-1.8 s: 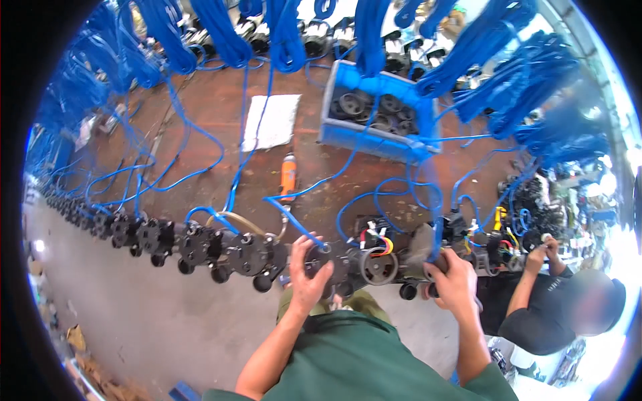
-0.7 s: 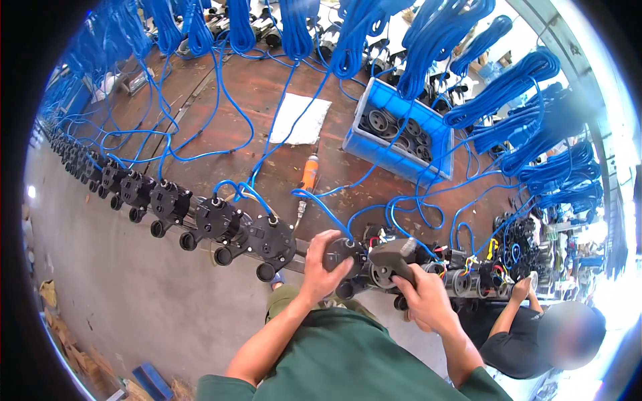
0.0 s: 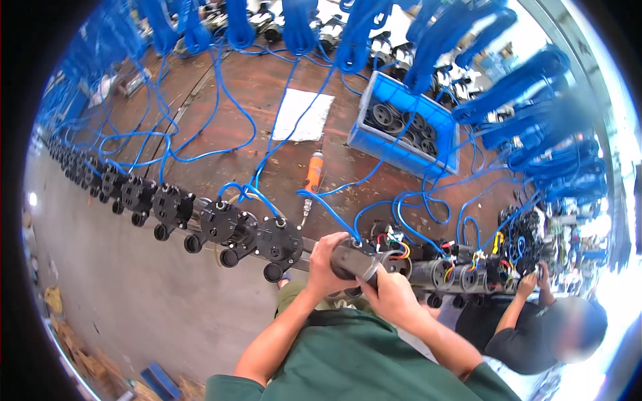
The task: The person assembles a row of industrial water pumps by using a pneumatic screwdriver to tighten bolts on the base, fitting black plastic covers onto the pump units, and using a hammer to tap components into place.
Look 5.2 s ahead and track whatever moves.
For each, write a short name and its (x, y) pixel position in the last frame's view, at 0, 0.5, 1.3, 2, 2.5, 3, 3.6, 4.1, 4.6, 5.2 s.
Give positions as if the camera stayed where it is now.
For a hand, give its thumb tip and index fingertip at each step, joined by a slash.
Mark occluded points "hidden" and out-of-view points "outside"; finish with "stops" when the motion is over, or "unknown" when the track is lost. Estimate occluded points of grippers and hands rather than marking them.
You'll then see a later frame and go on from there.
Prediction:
steel hammer: (358, 265) (394, 272) (359, 317) (356, 330) (374, 318) (443, 297) (392, 301) (409, 294) (354, 283) (473, 282)
water pump with black cover: (351, 256) (346, 261) (322, 274) (328, 270) (323, 270) (319, 264) (325, 271) (325, 270) (329, 262) (342, 262)
left hand: (362, 274)/(345, 236) (356, 280)/(339, 234) (324, 293)/(320, 282) (333, 298)/(327, 284) (330, 291)/(320, 275) (330, 289)/(323, 282) (333, 296)/(327, 282) (330, 293)/(326, 280) (327, 291)/(324, 285) (396, 240)/(389, 238)
right hand: (369, 286)/(379, 276) (394, 298)/(402, 293) (364, 329)/(369, 321) (364, 331)/(369, 326) (367, 327)/(371, 322) (432, 309)/(436, 309) (383, 312)/(381, 321) (399, 307)/(393, 316) (355, 298)/(366, 286) (468, 295)/(476, 294)

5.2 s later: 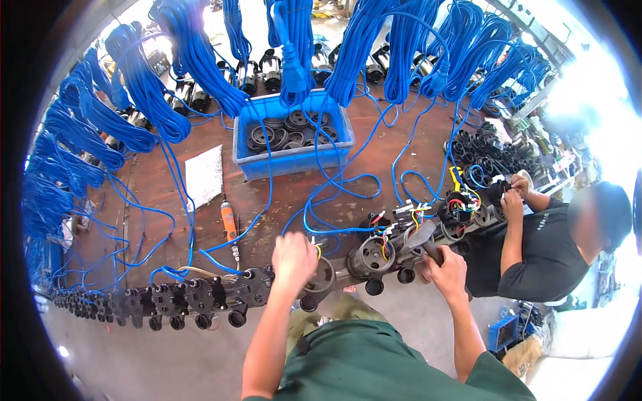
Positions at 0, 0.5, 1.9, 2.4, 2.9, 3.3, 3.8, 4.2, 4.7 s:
black plastic pump cover: hidden hidden (329, 248) (331, 255) (316, 269) (312, 273) (313, 278) (321, 277) (323, 280)
steel water pump body: (317, 278) (301, 279) (316, 285) (316, 285) (316, 285) (316, 285) (321, 291) (330, 292) (331, 293)
left hand: (308, 246)/(303, 247) (308, 253)/(297, 239) (327, 270)/(303, 255) (321, 283)/(301, 265) (309, 270)/(298, 251) (316, 271)/(305, 256) (315, 274)/(304, 256) (325, 274)/(314, 253) (326, 276)/(317, 253)
right hand: (425, 257)/(436, 252) (354, 250)/(353, 247) (317, 223)/(316, 232) (317, 235)/(314, 239) (303, 263)/(299, 257) (292, 224)/(290, 229) (301, 304)/(306, 301) (310, 302)/(321, 294) (314, 302)/(322, 284)

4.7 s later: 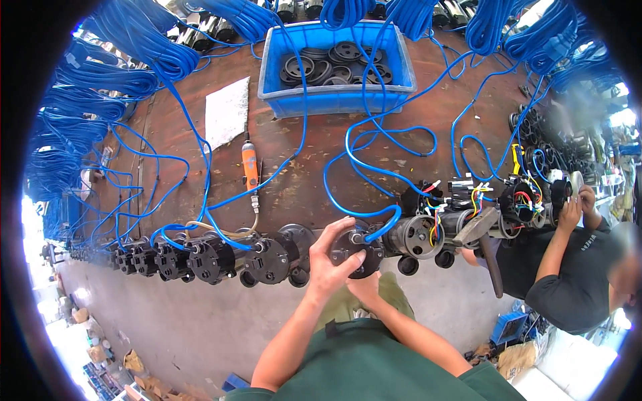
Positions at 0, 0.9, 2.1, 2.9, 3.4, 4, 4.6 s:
steel hammer: (483, 241) (480, 233) (366, 252) (412, 252) (370, 265) (450, 290) (419, 294)
black plastic pump cover: (354, 253) (354, 251) (357, 244) (368, 247) (357, 249) stops
steel water pump body: (361, 269) (365, 264) hidden (385, 270) (387, 254) (389, 241) (386, 240)
left hand: (359, 255)/(353, 222) (361, 256)/(352, 223) (382, 266)/(353, 225) (381, 265)/(356, 226) (379, 267)/(354, 224) (363, 280)/(340, 257) (361, 271)/(359, 267)
right hand: (338, 269)/(352, 248) (481, 251)/(492, 246) (373, 277)/(386, 267) (416, 272)/(429, 265) (383, 292)/(396, 281) (428, 305)/(430, 302) (407, 310)/(413, 313)

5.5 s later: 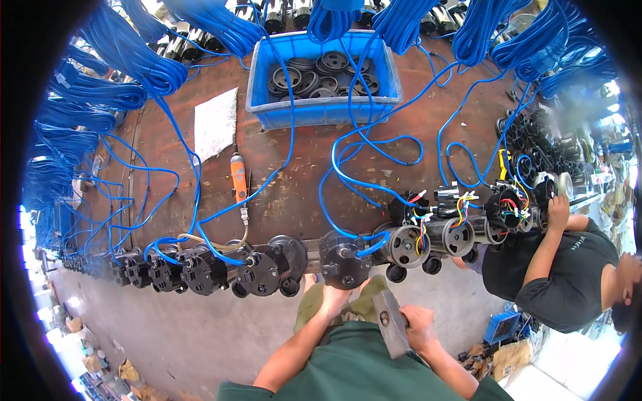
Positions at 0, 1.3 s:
steel hammer: (392, 323) (487, 259)
black plastic pump cover: (344, 261) (318, 253)
steel water pump body: (370, 252) (337, 256)
left hand: (362, 280)/(355, 278) (349, 286)/(336, 287)
right hand: (396, 320)/(398, 312) (484, 270)/(495, 268)

